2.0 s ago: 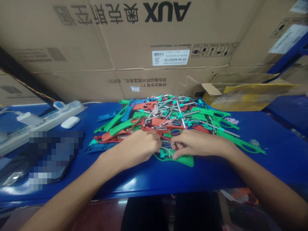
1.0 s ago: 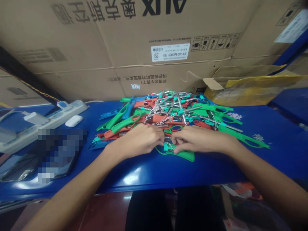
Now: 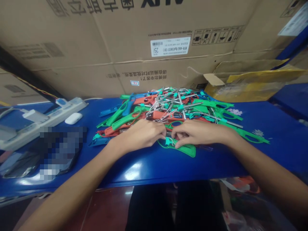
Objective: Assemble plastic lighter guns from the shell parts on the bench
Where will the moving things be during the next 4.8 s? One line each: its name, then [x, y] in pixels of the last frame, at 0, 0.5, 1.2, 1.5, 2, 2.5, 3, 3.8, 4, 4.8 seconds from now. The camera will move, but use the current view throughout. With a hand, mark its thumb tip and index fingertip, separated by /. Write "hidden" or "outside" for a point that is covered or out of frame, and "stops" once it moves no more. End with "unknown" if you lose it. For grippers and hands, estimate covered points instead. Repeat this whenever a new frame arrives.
green lighter shell with trigger and metal barrel: [178, 146] [179, 146] [178, 146] [178, 146] [177, 145] [172, 145] [169, 144] [170, 146] [172, 148] [174, 153]
left hand: [162, 134]/[162, 138] [165, 137]/[163, 138] [168, 140]/[165, 141] [166, 138]/[167, 141] [165, 138]/[167, 141] [163, 138]/[165, 138] [153, 137]/[151, 138] [152, 141]/[149, 141] [154, 143]/[152, 145] [156, 153]/[153, 153]
right hand: [174, 147]/[177, 144] [175, 147]/[177, 143] [181, 149]/[178, 149] [181, 149]/[179, 149] [181, 148]/[177, 144] [184, 149]/[166, 142] [182, 149]/[167, 142] [178, 155]/[168, 147] [179, 154]/[169, 148] [178, 161]/[170, 155]

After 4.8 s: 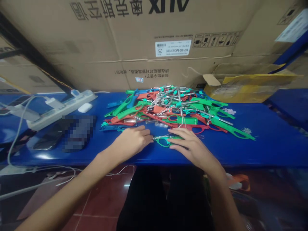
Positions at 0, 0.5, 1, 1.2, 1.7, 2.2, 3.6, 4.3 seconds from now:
left hand: [153, 140]/[150, 141] [154, 144]/[157, 139] [157, 142]/[160, 141] [157, 142]/[159, 142] [156, 142]/[159, 142] [156, 141]/[159, 143] [158, 146]/[156, 144] [159, 147]/[156, 143]

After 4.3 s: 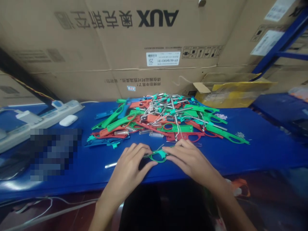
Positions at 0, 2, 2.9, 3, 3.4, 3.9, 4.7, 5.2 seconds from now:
green lighter shell with trigger and metal barrel: [162, 155] [168, 153] stops
small clear gas tank: hidden [163, 52] [168, 104] [168, 101] [165, 104] [168, 105] stops
left hand: [156, 161]/[153, 156] [162, 60]/[159, 61] [164, 108]/[166, 105] [164, 107]/[166, 103] [163, 109]/[164, 108] [163, 109]/[165, 109] [162, 111]/[164, 113] [162, 109]/[164, 105]

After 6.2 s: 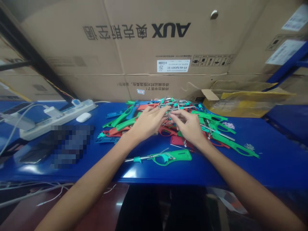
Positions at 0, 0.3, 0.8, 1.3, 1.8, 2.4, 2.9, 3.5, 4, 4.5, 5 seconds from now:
green lighter shell with trigger and metal barrel: [171, 157] [171, 157] [171, 157] [172, 158] [170, 154] [163, 151] stops
small clear gas tank: [169, 113] [167, 111] [181, 106] [176, 138] [177, 137] [173, 142] [171, 143] stops
left hand: [166, 117]/[169, 108] [166, 113]/[169, 108] [170, 119]/[168, 113] [169, 158]/[165, 155] [165, 160]/[160, 153] [159, 146]/[160, 148] [160, 145]/[162, 149] [159, 145]/[160, 150] [159, 145]/[162, 149] [159, 145]/[157, 151] [158, 145]/[154, 150]
right hand: [170, 116]/[168, 115] [169, 118]/[171, 109] [179, 115]/[175, 107] [174, 143]/[167, 143] [175, 142]/[170, 142] [168, 148]/[168, 148] [167, 148]/[169, 149] [167, 148]/[170, 150] stops

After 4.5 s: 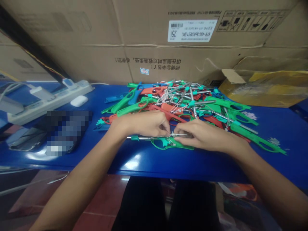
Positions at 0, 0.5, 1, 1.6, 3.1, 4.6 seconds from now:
green lighter shell with trigger and metal barrel: [171, 143] [171, 144] [171, 144] [169, 144] [165, 147] [167, 146]
small clear gas tank: [181, 135] [180, 135] [179, 135] [179, 134] [178, 142] hidden
left hand: [168, 136]/[165, 142] [166, 135]/[162, 142] [167, 136]/[166, 142] [167, 138]/[169, 140] [158, 150]/[159, 143] [157, 148]/[162, 141]
right hand: [175, 140]/[180, 141] [175, 140]/[180, 141] [174, 140]/[176, 141] [172, 139]/[172, 139] [177, 145]/[174, 140] [184, 143]/[171, 139]

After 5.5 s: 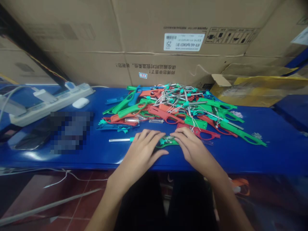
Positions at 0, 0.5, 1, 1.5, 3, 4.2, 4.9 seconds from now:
green lighter shell with trigger and metal barrel: [167, 141] [169, 141] [167, 143] [165, 143] [169, 144] [169, 149] [170, 147]
green lighter cover shell: [194, 122] [194, 122] [194, 122] [194, 122] [201, 124] [174, 142] [172, 143]
left hand: [167, 151]/[167, 137] [166, 149]/[169, 141] [165, 149]/[168, 138] [158, 144]/[156, 132] [155, 141]/[151, 129] [156, 146]/[158, 136] [150, 143]/[154, 129]
right hand: [177, 140]/[167, 136] [180, 144]/[171, 139] [175, 145]/[171, 141] [175, 147]/[171, 139] [201, 121]/[203, 122] [188, 146]/[178, 139] [187, 145]/[179, 141]

